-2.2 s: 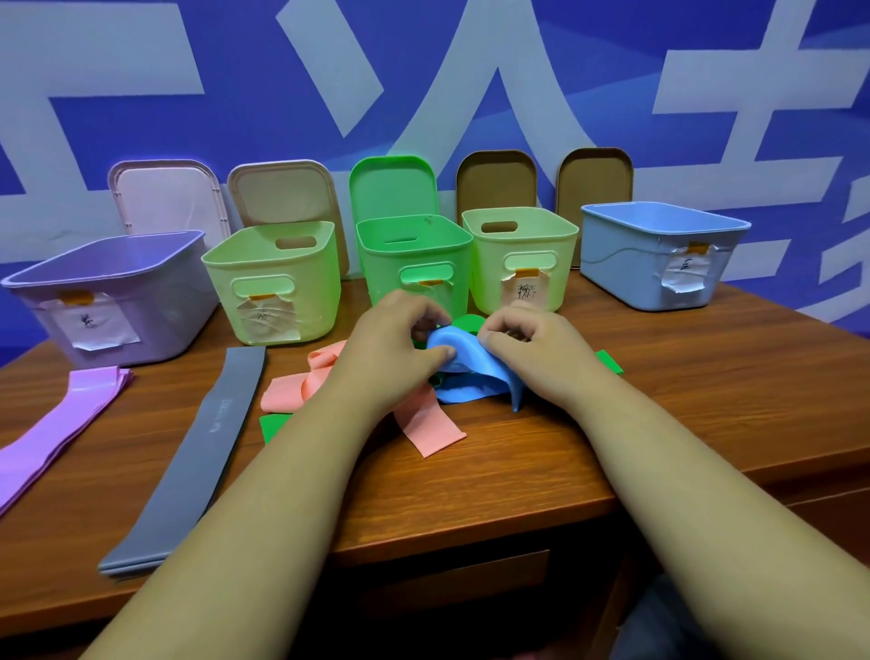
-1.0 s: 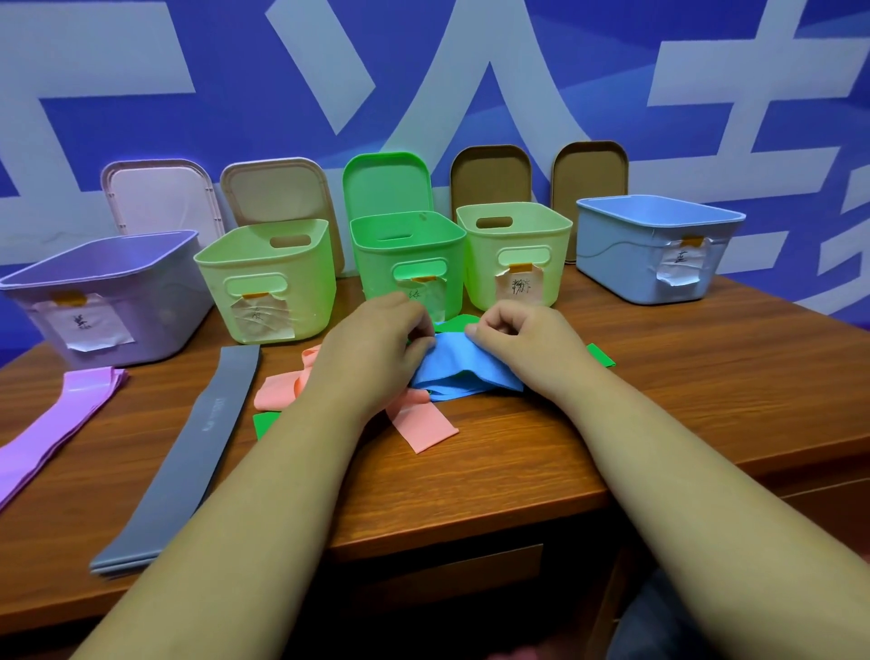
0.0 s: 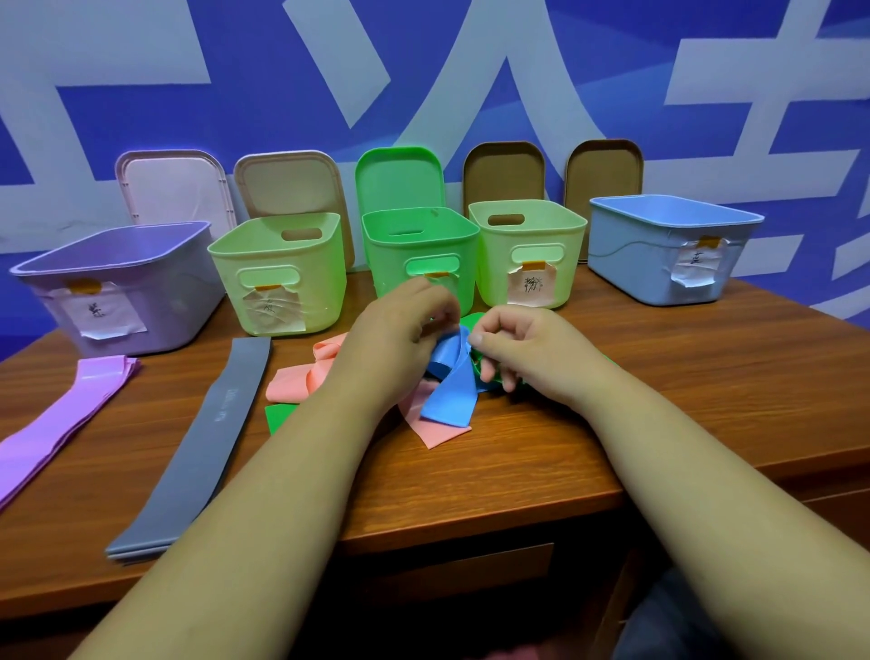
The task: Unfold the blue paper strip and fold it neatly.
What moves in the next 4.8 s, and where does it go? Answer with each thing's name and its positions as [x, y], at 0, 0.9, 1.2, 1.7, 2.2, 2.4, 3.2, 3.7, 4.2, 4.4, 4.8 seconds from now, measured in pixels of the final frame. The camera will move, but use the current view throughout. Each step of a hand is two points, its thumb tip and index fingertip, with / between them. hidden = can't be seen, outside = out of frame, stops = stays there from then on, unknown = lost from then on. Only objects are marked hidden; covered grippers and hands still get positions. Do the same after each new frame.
blue strip: [454, 377] [439, 317] [464, 335] [491, 338] [459, 329] [437, 316] [438, 322] [444, 280] [512, 181] [552, 208] [670, 245]
left hand: [440, 329]/[453, 320] [339, 262]/[341, 261] [407, 323]/[401, 313] [486, 367]/[485, 343] [446, 278]/[449, 278] [436, 234]/[439, 233] [454, 256]/[460, 253] [446, 153]/[451, 161] outside outside [605, 96]/[612, 100]
right hand: [472, 337]/[476, 349] [530, 320]/[544, 333] [546, 308]/[552, 329] [527, 311]/[536, 340] [517, 278]/[502, 318] [504, 279]/[480, 308] [499, 289]/[476, 316] [503, 285]/[483, 320] [546, 222]/[492, 248] [554, 268]/[528, 295] [677, 304]/[672, 334]

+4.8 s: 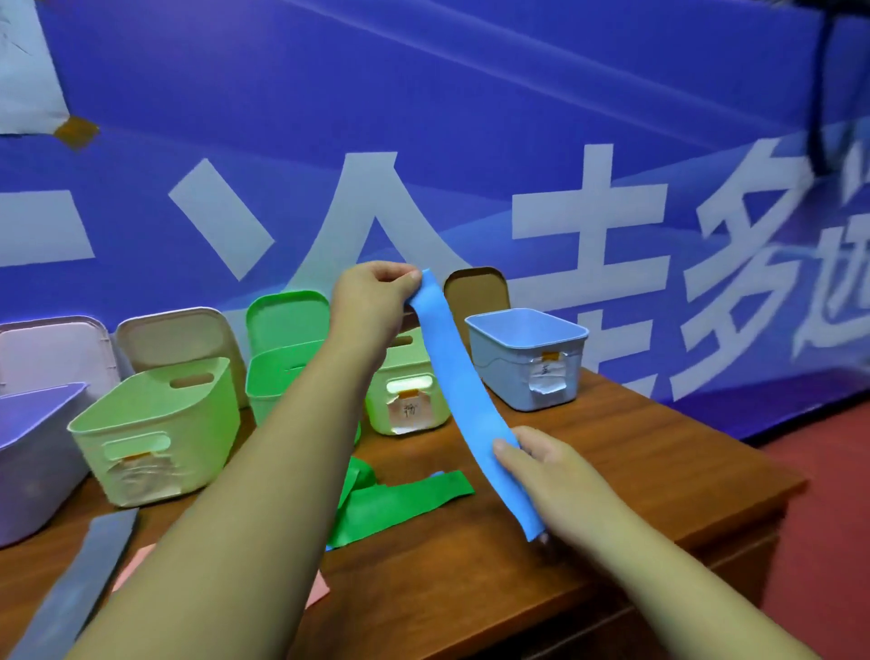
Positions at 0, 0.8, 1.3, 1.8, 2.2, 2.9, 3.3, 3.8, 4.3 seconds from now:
blue strip: [470, 400] [635, 458] [640, 471] [630, 471] stops
blue strip: [271, 554] [271, 554] [271, 554] [271, 554] [271, 554] [271, 554] [354, 514] [310, 462] [289, 435]
left hand: [417, 278]/[423, 281] [561, 383]/[558, 388] [576, 404]/[562, 407] [514, 421]/[511, 432] [348, 455]/[344, 466] [308, 549]/[303, 498] [315, 538]/[310, 513] [256, 431]/[235, 448] [247, 373]/[257, 373]
right hand: [495, 441]/[497, 468] [673, 472]/[686, 486] [670, 482]/[689, 486] [545, 458]/[556, 469] [386, 452]/[398, 476] [344, 524]/[344, 493] [369, 501]/[369, 473] [369, 468]/[370, 495] [364, 451]/[385, 493]

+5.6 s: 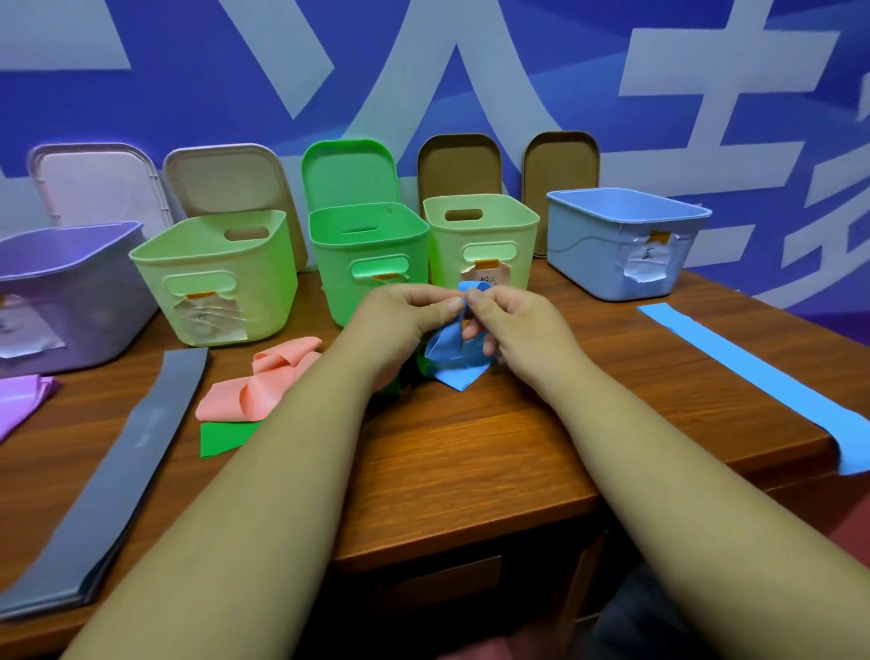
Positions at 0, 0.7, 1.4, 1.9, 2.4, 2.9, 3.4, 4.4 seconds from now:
blue strip: [459, 347] [430, 297] [432, 310] [471, 286] [449, 362] [453, 363] [478, 263] [497, 120]
left hand: [458, 310]/[465, 301] [382, 255]/[396, 257] [412, 238]/[409, 260] [425, 283]/[402, 302] [485, 317]/[472, 279] [470, 330]/[482, 315] [462, 223]/[464, 215] [433, 44]/[431, 45]
right hand: [469, 288]/[464, 324] [498, 313]/[479, 325] [497, 285]/[507, 313] [512, 290]/[513, 260] [496, 290]/[483, 280] [501, 290]/[485, 273] [499, 267]/[476, 261] [465, 284]/[449, 300]

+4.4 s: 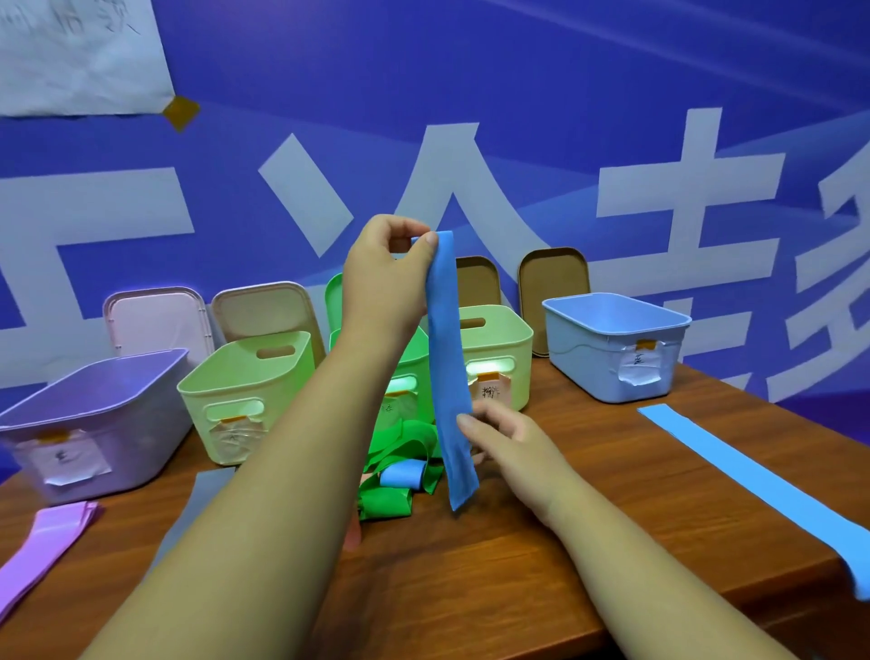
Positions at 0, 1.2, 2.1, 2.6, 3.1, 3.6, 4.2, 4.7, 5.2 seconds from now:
blue strip: [449, 370] [578, 424] [748, 477] [733, 474] [737, 473] [741, 473] [736, 462] [748, 482] [748, 482]
left hand: [425, 233]/[424, 233] [500, 320]/[502, 313] [652, 392]/[653, 385] [649, 395]/[650, 390] [648, 389]/[652, 386] [658, 398]/[645, 396] [612, 436]/[609, 437] [390, 455]/[394, 453] [407, 465]/[407, 443]
right hand: [462, 413]/[450, 423] [619, 447]/[646, 480] [824, 496]/[814, 500] [811, 492]/[811, 494] [811, 493]/[808, 491] [815, 492]/[813, 488] [750, 488]/[771, 474] [447, 471]/[448, 480] [438, 472]/[412, 456]

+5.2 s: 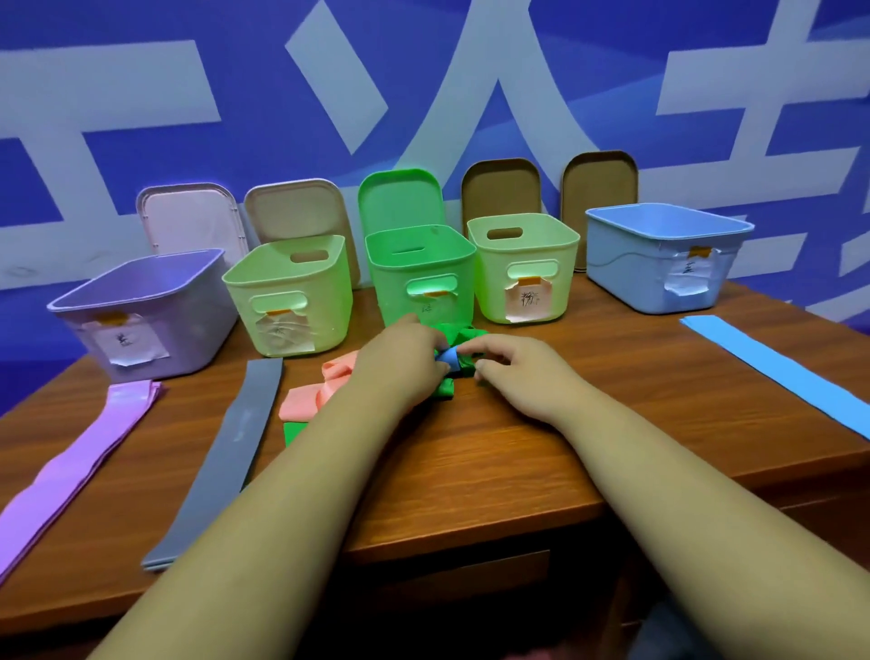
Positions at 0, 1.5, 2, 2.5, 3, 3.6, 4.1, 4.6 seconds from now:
blue strip: [450, 359] [500, 324] [507, 351] [506, 356] [503, 358] stops
left hand: [450, 358]/[449, 340] [482, 304]/[480, 275] [495, 302]/[498, 323] [491, 315]/[491, 322] [488, 313]/[489, 328] stops
right hand: [482, 364]/[456, 349] [503, 313]/[507, 333] [492, 324]/[492, 337] [504, 307]/[492, 342] [502, 312]/[488, 346] [503, 316]/[487, 344] [501, 320]/[486, 345] [499, 323]/[488, 349]

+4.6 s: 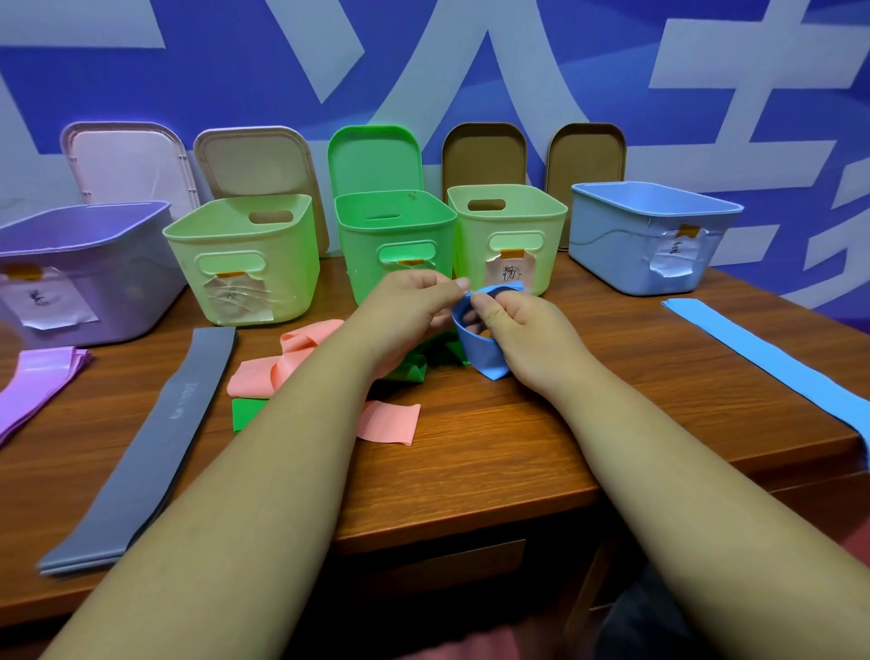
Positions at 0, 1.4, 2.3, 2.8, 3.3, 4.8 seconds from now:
blue strip: [481, 337] [480, 338] [481, 337] [459, 306] [484, 340] [502, 247]
left hand: [469, 284]/[465, 305] [457, 305]/[468, 299] [461, 296]/[467, 297] [411, 229]/[416, 240] [483, 289]/[469, 306] [475, 101]/[485, 82]
right hand: [480, 294]/[466, 323] [480, 294]/[469, 322] [477, 301]/[481, 332] [520, 299]/[507, 315] [558, 286]/[540, 291] [534, 233]/[481, 273]

